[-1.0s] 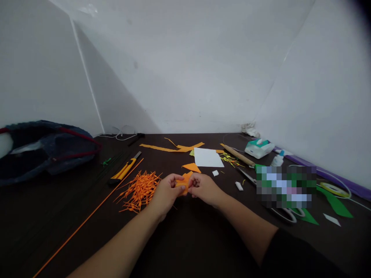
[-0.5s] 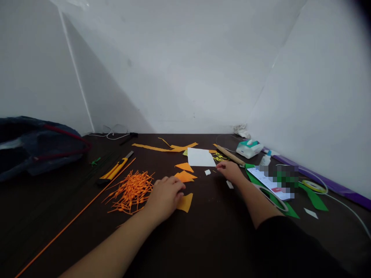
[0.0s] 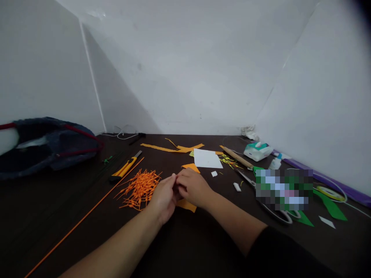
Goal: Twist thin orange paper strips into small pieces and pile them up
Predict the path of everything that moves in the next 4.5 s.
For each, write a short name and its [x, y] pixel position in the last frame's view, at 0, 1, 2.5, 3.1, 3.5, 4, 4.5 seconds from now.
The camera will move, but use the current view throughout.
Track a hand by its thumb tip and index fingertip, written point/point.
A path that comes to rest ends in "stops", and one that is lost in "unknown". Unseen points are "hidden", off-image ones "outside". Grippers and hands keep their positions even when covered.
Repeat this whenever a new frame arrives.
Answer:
small white paper square: [214, 174] [189, 177] [185, 183] [186, 182] [182, 181] [184, 183] [187, 184]
small white paper square: hidden hidden hidden hidden [194, 176] [219, 183] [219, 183]
left hand: [177, 176]/[182, 178] [187, 177]/[188, 187] [187, 183]/[184, 187] [184, 179]/[183, 188] [182, 179]/[179, 184] [184, 179]/[182, 187] [187, 185]/[184, 188]
right hand: [179, 187]/[176, 189] [189, 178]/[192, 176] [188, 182]/[188, 181] [190, 183]/[190, 182] [197, 174]/[198, 173] [187, 185]/[183, 182] [189, 186]/[192, 184]

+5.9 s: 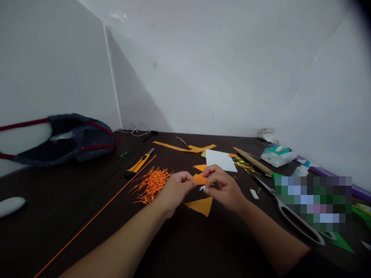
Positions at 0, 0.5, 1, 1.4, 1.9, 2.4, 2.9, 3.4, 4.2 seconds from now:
small white paper square: [203, 188] [202, 189] [203, 193] [203, 193] [201, 189] [202, 186] [227, 176] [230, 186] [230, 186]
left hand: [198, 183]/[194, 187] [202, 187]/[201, 192] [197, 188]/[198, 191] [203, 188]/[201, 192] [198, 185]/[197, 188] [200, 181]/[199, 186] [193, 174]/[194, 176] [182, 165]/[191, 171] [192, 171]/[198, 169]
right hand: [206, 189]/[207, 191] [204, 189]/[203, 188] [204, 192]/[205, 193] [203, 191]/[205, 190] [206, 194]/[209, 192] [207, 187]/[207, 185] [230, 174]/[229, 174] [188, 189]/[185, 190] [191, 192]/[191, 192]

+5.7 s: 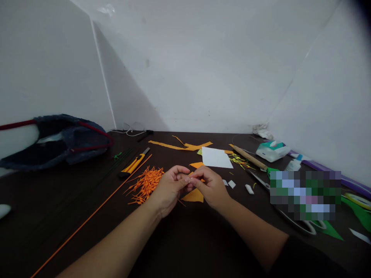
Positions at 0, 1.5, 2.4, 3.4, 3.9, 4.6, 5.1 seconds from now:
orange paper triangle: [194, 196] [194, 196] [194, 196] [196, 195] [189, 177] [185, 170] [184, 186]
left hand: [193, 178]/[189, 173] [191, 180]/[191, 183] [192, 180]/[190, 184] [197, 187]/[191, 188] [190, 178]/[185, 179] [186, 175]/[180, 161] [191, 178]/[189, 183]
right hand: [191, 180]/[191, 181] [192, 182]/[188, 177] [192, 184]/[193, 179] [204, 166]/[202, 166] [204, 166]/[210, 172] [197, 171]/[196, 173] [193, 180]/[194, 183]

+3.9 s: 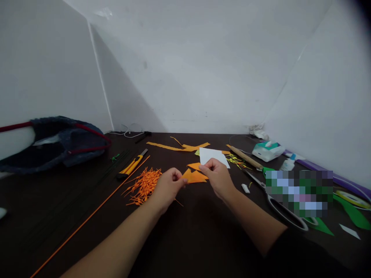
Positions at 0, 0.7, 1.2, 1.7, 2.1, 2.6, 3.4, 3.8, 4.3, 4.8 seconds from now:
orange paper triangle: [187, 177] [183, 170] [183, 187] [179, 171] [181, 171] [181, 173] [182, 173] [182, 173] [182, 178] [185, 177]
left hand: [188, 179]/[183, 180] [184, 176]/[178, 161] [189, 178]/[187, 183] [184, 175]/[179, 180] [188, 175]/[184, 178] [189, 175]/[184, 175] [191, 177]/[189, 174] [191, 178]/[189, 177] [188, 177]/[191, 178] [189, 179]/[193, 178]
right hand: [201, 167]/[207, 172] [195, 172]/[193, 173] [190, 180]/[192, 183] [192, 178]/[190, 172] [190, 179]/[189, 177] [194, 176]/[190, 172] [193, 176]/[191, 175] [190, 180]/[192, 179] [190, 179]/[189, 176] [193, 178]/[192, 180]

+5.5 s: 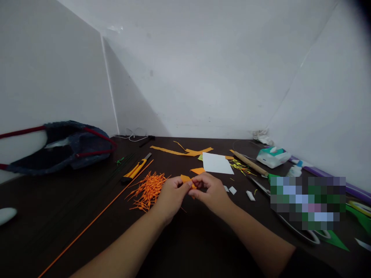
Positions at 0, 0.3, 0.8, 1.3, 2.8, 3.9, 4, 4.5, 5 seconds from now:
orange paper triangle: [187, 181] [188, 181] [188, 182] [189, 181] [193, 185] stops
left hand: [192, 181]/[195, 187] [191, 180]/[193, 187] [195, 184]/[197, 184] [188, 177]/[191, 181] [192, 183]/[194, 183] [193, 184]/[195, 195] [193, 187]/[191, 196] [194, 187]/[193, 185] [191, 188]/[191, 191]
right hand: [192, 190]/[191, 184] [195, 183]/[189, 180] [198, 182]/[194, 183] [199, 183]/[196, 185] [197, 188]/[193, 189] [198, 190]/[190, 194] [197, 191]/[189, 194] [197, 187]/[194, 190] [196, 185]/[194, 188]

